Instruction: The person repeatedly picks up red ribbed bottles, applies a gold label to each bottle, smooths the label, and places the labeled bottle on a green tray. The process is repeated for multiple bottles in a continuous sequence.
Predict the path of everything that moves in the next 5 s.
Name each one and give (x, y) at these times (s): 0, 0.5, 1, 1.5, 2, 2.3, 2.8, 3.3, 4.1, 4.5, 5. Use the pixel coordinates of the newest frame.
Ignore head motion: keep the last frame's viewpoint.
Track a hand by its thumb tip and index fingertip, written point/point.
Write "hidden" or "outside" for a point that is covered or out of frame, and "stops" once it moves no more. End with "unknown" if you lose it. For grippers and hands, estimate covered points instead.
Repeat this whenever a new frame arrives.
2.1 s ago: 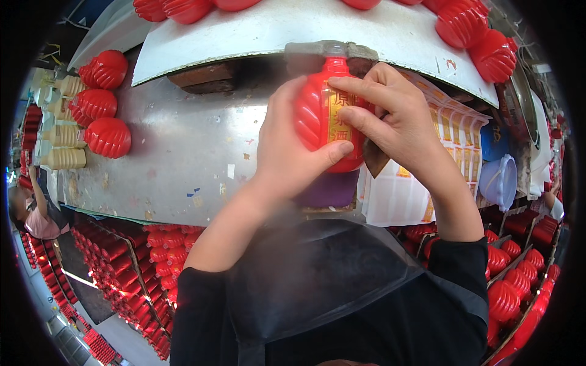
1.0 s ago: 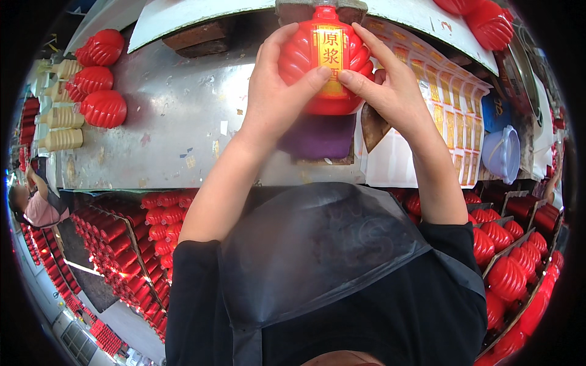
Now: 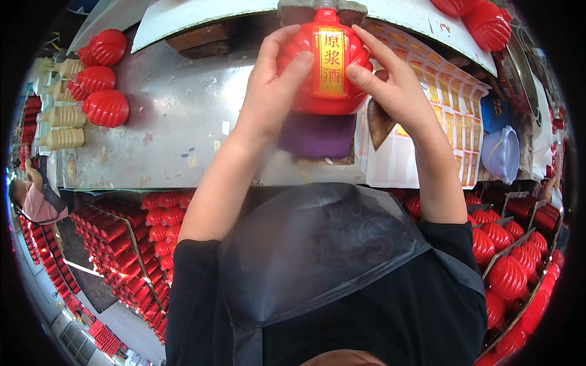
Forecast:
red ribbed bottle: (326, 67) (327, 67) (326, 70) (328, 71) (328, 69) (328, 65) (330, 72) (331, 78) (334, 80) (333, 81) (325, 74)
brown flat scraper: (380, 123) (388, 91) (378, 104) (342, 44) (339, 98) (327, 116) (336, 13) (338, 30) (348, 40) (353, 30) (357, 81)
left hand: (316, 56)/(297, 29) (337, 69)/(295, 32) (340, 75)/(296, 35) (339, 76)/(294, 34) (304, 51)/(299, 32) (304, 50)/(298, 31) (325, 44)/(308, 26) (309, 27)/(312, 27) (345, 75)/(315, 15) (347, 54)/(322, 22) (313, 18)/(304, 21)
right hand: (347, 67)/(353, 34) (356, 29)/(348, 16) (346, 70)/(332, 34) (352, 37)/(335, 20) (360, 112)/(353, 101) (347, 134)/(334, 122) (346, 7)/outside (349, 28)/(341, 6) (358, 41)/(351, 12) (370, 40)/(364, 13) (368, 97)/(364, 83)

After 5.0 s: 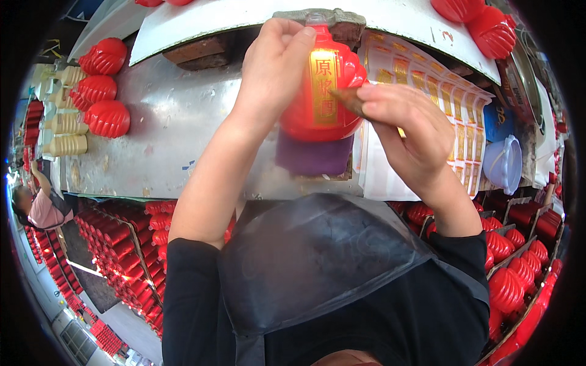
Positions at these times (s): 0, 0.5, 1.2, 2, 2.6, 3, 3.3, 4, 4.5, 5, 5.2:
red ribbed bottle: (322, 89) (324, 81) (328, 94) (323, 87) (320, 94) (317, 100) (331, 113) (193, 325) (236, 316) (243, 299) (244, 296)
brown flat scraper: (353, 101) (347, 79) (339, 50) (327, 125) (356, 80) (365, 75) (382, 72) (231, 35) outside hidden hidden
left hand: (309, 31)/(301, 33) (293, 30)/(306, 31) (296, 42)/(305, 35) (284, 36)/(295, 31) (310, 38)/(306, 22) (321, 40)/(304, 45) (339, 58)/(324, 61) (194, 317)/(200, 316) (241, 314)/(245, 314) (248, 298)/(255, 297) (249, 297)/(254, 296)
right hand: (363, 117)/(359, 104) (322, 141)/(312, 128) (347, 46)/(335, 19) (348, 144)/(341, 140) (358, 74)/(359, 50) (363, 63)/(369, 38) (379, 59)/(376, 40) (210, 26)/(203, 22) outside unknown

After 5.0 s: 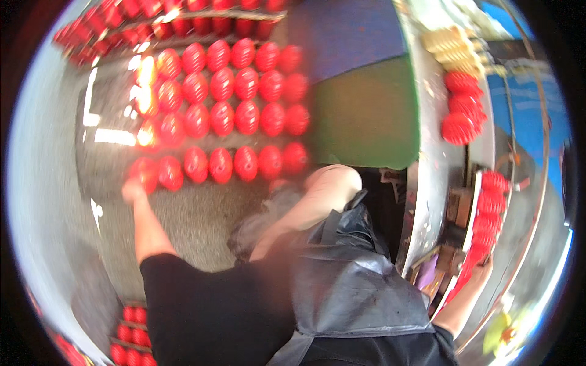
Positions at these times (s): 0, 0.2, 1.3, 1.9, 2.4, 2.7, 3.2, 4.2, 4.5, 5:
red ribbed bottle: (459, 129) (459, 129) (459, 129) (459, 129) (459, 129) (459, 129) (459, 129) (459, 129) (459, 126) (465, 182)
brown flat scraper: hidden hidden (451, 255) (447, 241) (455, 219) (456, 217) (449, 224) (451, 242) (453, 260) (438, 269)
green plastic tray sheet: (364, 114) (364, 114) (384, 110) (528, 170) (229, 32) (176, 73) (207, 102) (387, 151) stops
left hand: (136, 175)/(136, 184) (136, 176)/(137, 181) (393, 140)/(395, 120) unknown
right hand: (490, 253)/(489, 251) (488, 262)/(487, 260) (456, 252)/(458, 241) (453, 237)/(454, 226) (460, 218)/(458, 207) (460, 215)/(459, 205) (453, 218)/(451, 210) (458, 238)/(460, 228) (457, 240)/(452, 243) (450, 246)/(447, 244)

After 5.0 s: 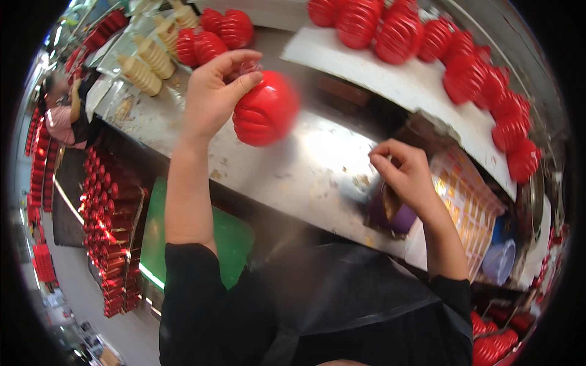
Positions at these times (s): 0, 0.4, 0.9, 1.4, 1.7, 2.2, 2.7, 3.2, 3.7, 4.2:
red ribbed bottle: (266, 107) (417, 179) (409, 160) (409, 161) (411, 163) (413, 168) stops
brown flat scraper: (391, 199) (439, 230) (425, 227) (436, 227) (444, 228) (460, 228) (450, 216) (440, 205) (442, 205) (438, 210)
gold label with red characters: hidden hidden hidden (429, 226) (421, 244) (450, 190) (425, 169) (422, 173) (422, 172) (420, 168)
left hand: (257, 75)/(257, 60) (442, 135)/(439, 128) (419, 178)/(403, 125) (420, 172)/(401, 126) (420, 175)/(400, 129) (418, 179)/(400, 130) (431, 159)/(416, 129) (422, 192)/(412, 139) (423, 193)/(414, 139) (422, 175)/(433, 149)
right hand: (371, 159)/(372, 155) (426, 199)/(438, 161) (440, 192)/(437, 182) (416, 256)/(422, 241) (410, 266)/(417, 256) (461, 191)/(459, 188) (425, 214)/(426, 194) (434, 171)/(435, 149) (433, 170)/(434, 146) (432, 171)/(439, 144)

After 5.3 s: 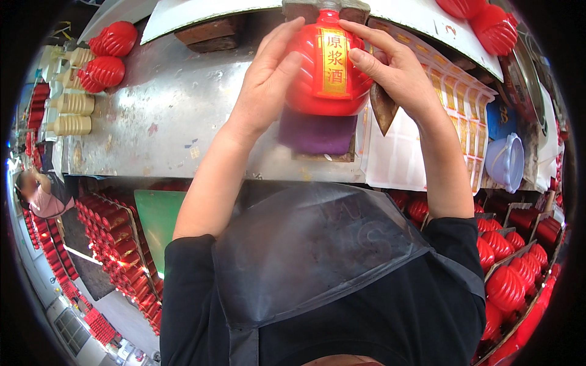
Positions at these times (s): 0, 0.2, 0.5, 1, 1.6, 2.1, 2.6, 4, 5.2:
brown flat scraper: (384, 107) (380, 108) (378, 108) (377, 109) (386, 108) (383, 104) (368, 28) (370, 138) (365, 121)
left hand: (302, 56)/(303, 22) (312, 66)/(306, 29) (322, 72)/(303, 28) (324, 72)/(302, 27) (337, 78)/(298, 27) (340, 83)/(301, 27) (341, 85)/(303, 28) (328, 82)/(294, 39) (336, 55)/(303, 23)
right hand: (344, 57)/(340, 23) (342, 59)/(339, 24) (340, 61)/(339, 23) (340, 63)/(339, 23) (355, 48)/(349, 18) (348, 65)/(332, 36) (365, 16)/(350, 7) (361, 91)/(374, 58) (351, 70)/(345, 39)

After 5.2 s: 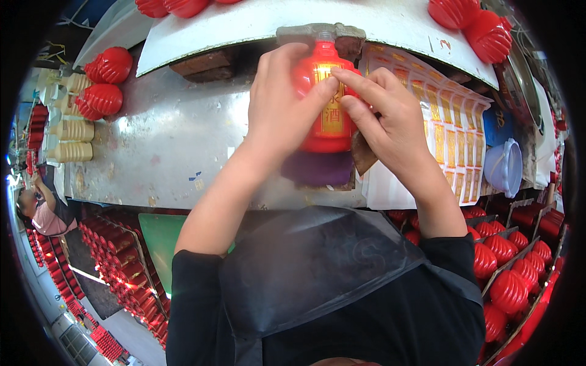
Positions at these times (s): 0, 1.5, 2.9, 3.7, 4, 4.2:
red ribbed bottle: (326, 99) (334, 116) (332, 111) (327, 102) stops
brown flat scraper: (363, 154) (343, 67) (355, 64) (321, 169) (312, 135) (353, 104)
gold label with red characters: (331, 101) (337, 131) (339, 120) (331, 99) (333, 93) (334, 95)
left hand: (333, 87)/(298, 52) (341, 103)/(314, 67) (300, 56)/(307, 60) (307, 49)/(310, 53) (285, 61)/(298, 56) (283, 78)/(293, 65)
right hand: (348, 102)/(341, 70) (354, 70)/(342, 42) (359, 66)/(352, 40) (340, 159)/(332, 160) (326, 151)/(317, 145) (348, 132)/(340, 124)

